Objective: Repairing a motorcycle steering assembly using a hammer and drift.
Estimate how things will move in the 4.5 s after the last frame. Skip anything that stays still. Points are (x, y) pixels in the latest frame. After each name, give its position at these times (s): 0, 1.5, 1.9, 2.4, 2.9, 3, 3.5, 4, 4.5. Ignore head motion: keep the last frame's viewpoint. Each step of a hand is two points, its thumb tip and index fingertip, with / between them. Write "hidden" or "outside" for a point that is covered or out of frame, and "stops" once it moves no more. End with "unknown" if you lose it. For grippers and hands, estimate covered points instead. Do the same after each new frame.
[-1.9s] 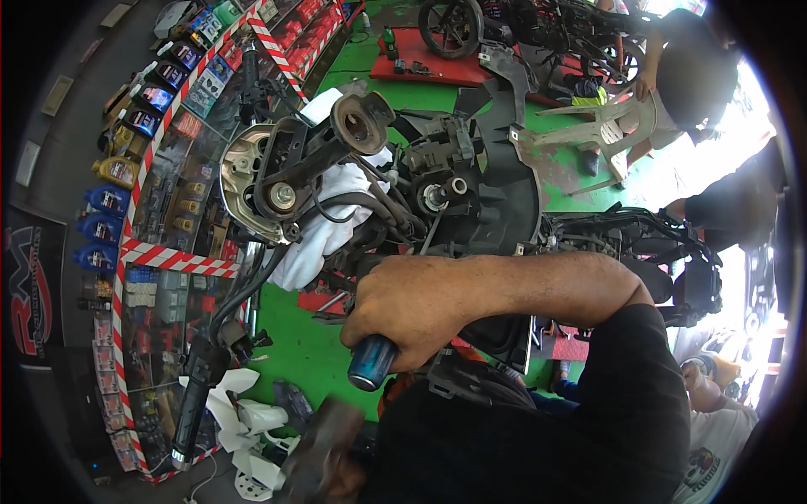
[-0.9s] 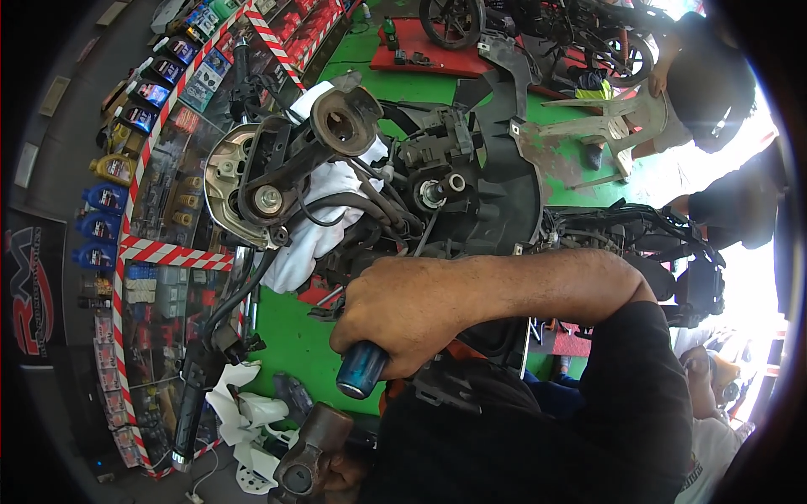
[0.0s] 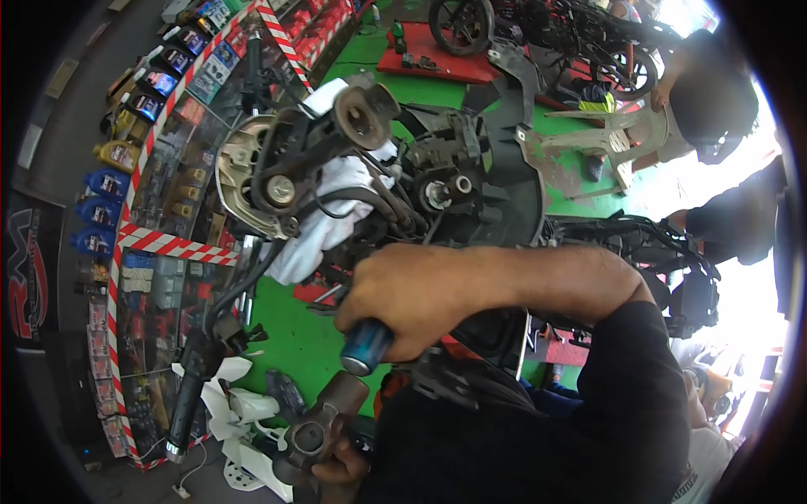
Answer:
ball-peen hammer: (315, 431) (272, 443) (297, 456) (299, 456) (358, 457) (358, 468) (332, 469) (254, 442) (308, 453)
long blue-handled screwdriver (drift): (367, 341) (386, 366) (396, 371) (398, 365) (399, 362) (399, 362) (401, 370) (318, 205) outside
left hand: (335, 448)/(320, 432) (303, 445)/(301, 426) (317, 444)/(328, 443) (321, 446)/(330, 439) (329, 444)/(324, 432) (335, 469)/(322, 447) (331, 436)/(325, 424) (282, 438)/(284, 423) (308, 442)/(292, 429)
right hand: (379, 359)/(378, 340) (385, 367)/(380, 349) (400, 373)/(393, 351) (405, 369)/(396, 350) (408, 368)/(400, 347) (409, 365)/(403, 347) (408, 370)/(405, 350) (289, 250)/(309, 237) outside/(439, 20)

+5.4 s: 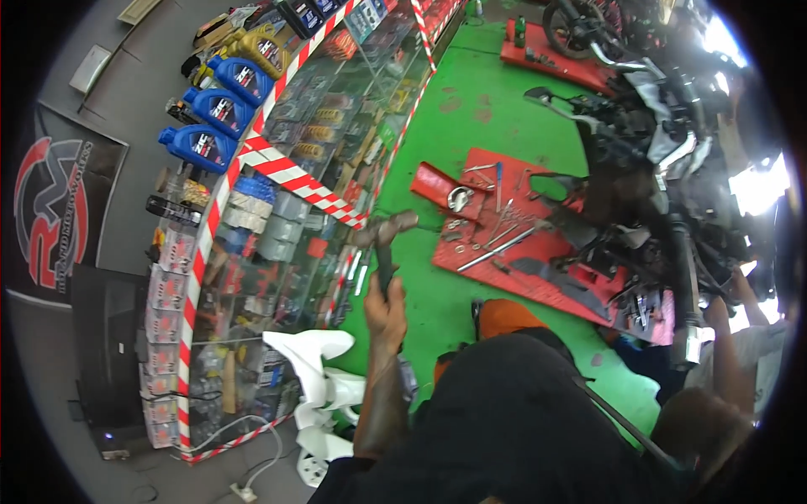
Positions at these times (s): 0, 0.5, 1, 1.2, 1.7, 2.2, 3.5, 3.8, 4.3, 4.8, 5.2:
ball-peen hammer: (383, 249) (351, 161) (371, 55) (389, 10) outside outside (730, 85) (746, 122) (763, 139) hidden outside
long blue-handled screwdriver (drift): (650, 136) (501, 173) (441, 79) (421, 37) (449, 38) (549, 37) (669, 48) (690, 72) (684, 76) (677, 75) (653, 57)
left hand: (397, 279)/(396, 270) (351, 182)/(353, 183) (370, 63)/(372, 64) (385, 18)/(389, 20) outside outside/(546, 4) (725, 71)/(735, 93) (746, 105)/(757, 125) unknown

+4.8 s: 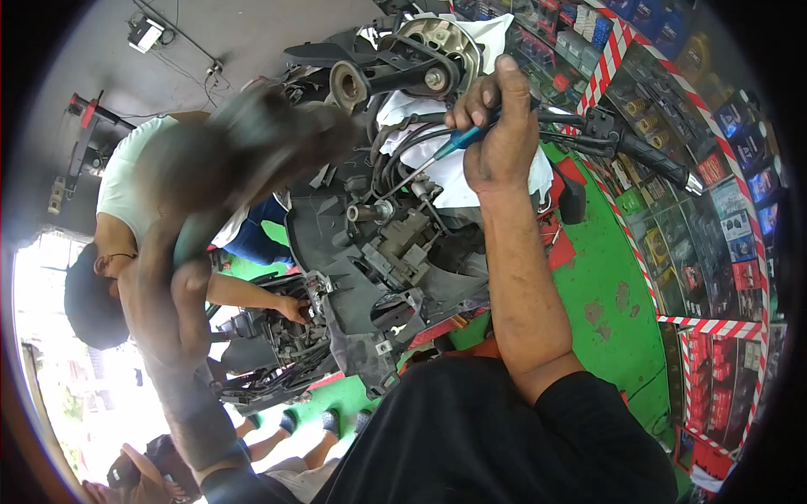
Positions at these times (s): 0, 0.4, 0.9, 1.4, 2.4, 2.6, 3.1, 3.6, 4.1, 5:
ball-peen hammer: (214, 176) (603, 45) (622, 57) hidden hidden hidden hidden hidden hidden (173, 267)
long blue-handled screwdriver (drift): (464, 136) (513, 104) (512, 105) (511, 99) (498, 86) (493, 83) (488, 72) (482, 76) (504, 76) (433, 300)
left hand: (190, 255)/(179, 210) (546, 27)/(537, 13) (577, 28)/(558, 15) (603, 19)/(585, 2) outside outside outside outside outside (173, 318)/(164, 284)
right hand: (505, 61)/(490, 102) (480, 73)/(482, 107) (476, 76)/(474, 99) (475, 71)/(476, 102) (454, 61)/(458, 92) (451, 61)/(459, 92) (442, 57)/(449, 88) (435, 62)/(439, 90) (455, 48)/(466, 89) (378, 282)/(400, 267)

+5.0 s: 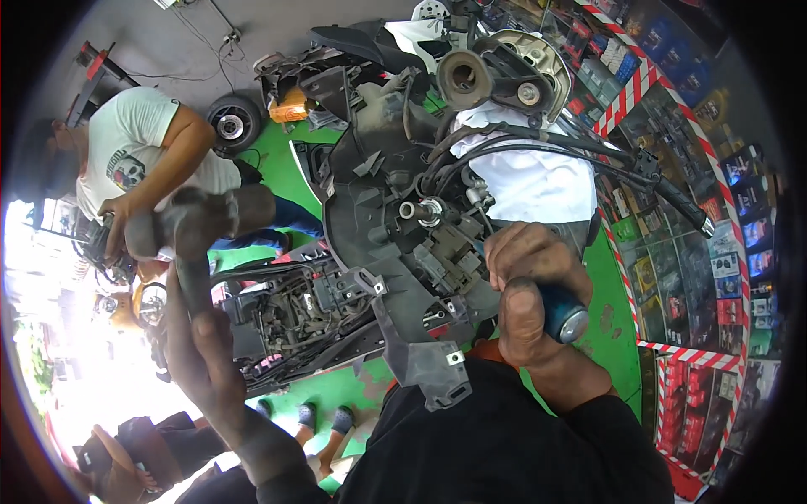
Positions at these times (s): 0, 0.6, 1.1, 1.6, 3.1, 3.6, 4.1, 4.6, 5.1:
ball-peen hammer: (193, 246) (265, 373) (289, 448) (214, 366) (232, 326) (232, 324) (220, 334) (224, 331) (173, 363)
long blue-handled screwdriver (drift): (559, 314) (448, 368) (354, 381) (269, 275) (273, 268) (279, 272) stops
left hand: (192, 312)/(175, 265) (251, 391)/(248, 359) (230, 416)/(232, 415) (239, 387)/(222, 363) (248, 359)/(232, 336) (247, 357)/(232, 335) (236, 369)/(220, 345) (238, 365)/(223, 342) (213, 378)/(209, 357)
right hand: (512, 294)/(514, 278) (383, 348)/(404, 334) (352, 381)/(327, 336) (275, 300)/(255, 265) (280, 293)/(256, 272) (282, 294)/(262, 278) stops

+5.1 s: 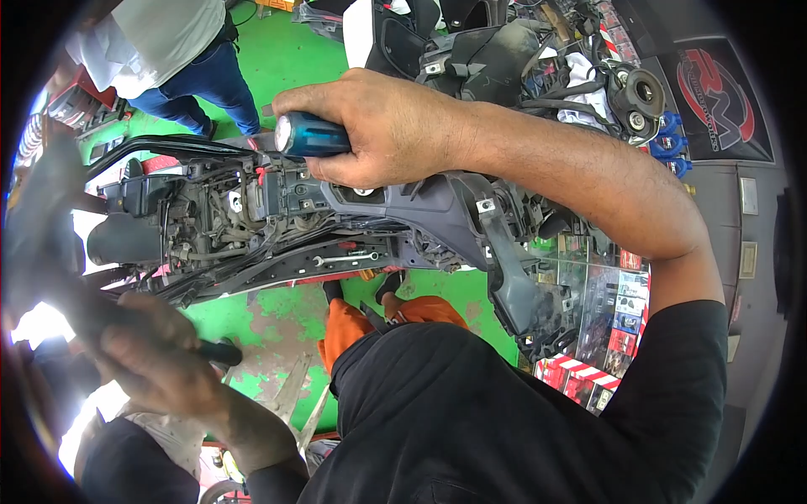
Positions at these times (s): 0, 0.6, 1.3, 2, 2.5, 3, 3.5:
ball-peen hammer: (57, 271) (130, 211) (155, 223) (162, 227) (113, 308) (146, 345) (368, 404)
long blue-handled screwdriver (drift): (318, 135) (324, 131) (331, 131) (334, 162) (339, 172) (410, 18) (720, 359)
left hand: (127, 311)/(119, 263) (143, 301)/(123, 256) (179, 301)/(146, 255) (192, 306)/(153, 263) (161, 370)/(133, 317) (210, 380)/(161, 326) (401, 381)/(389, 376)
right hand: (312, 167)/(279, 130) (319, 166)/(282, 121) (324, 167)/(282, 118) (332, 192)/(278, 146) (339, 200)/(280, 162) (371, 92)/(330, 3) (749, 398)/(761, 359)

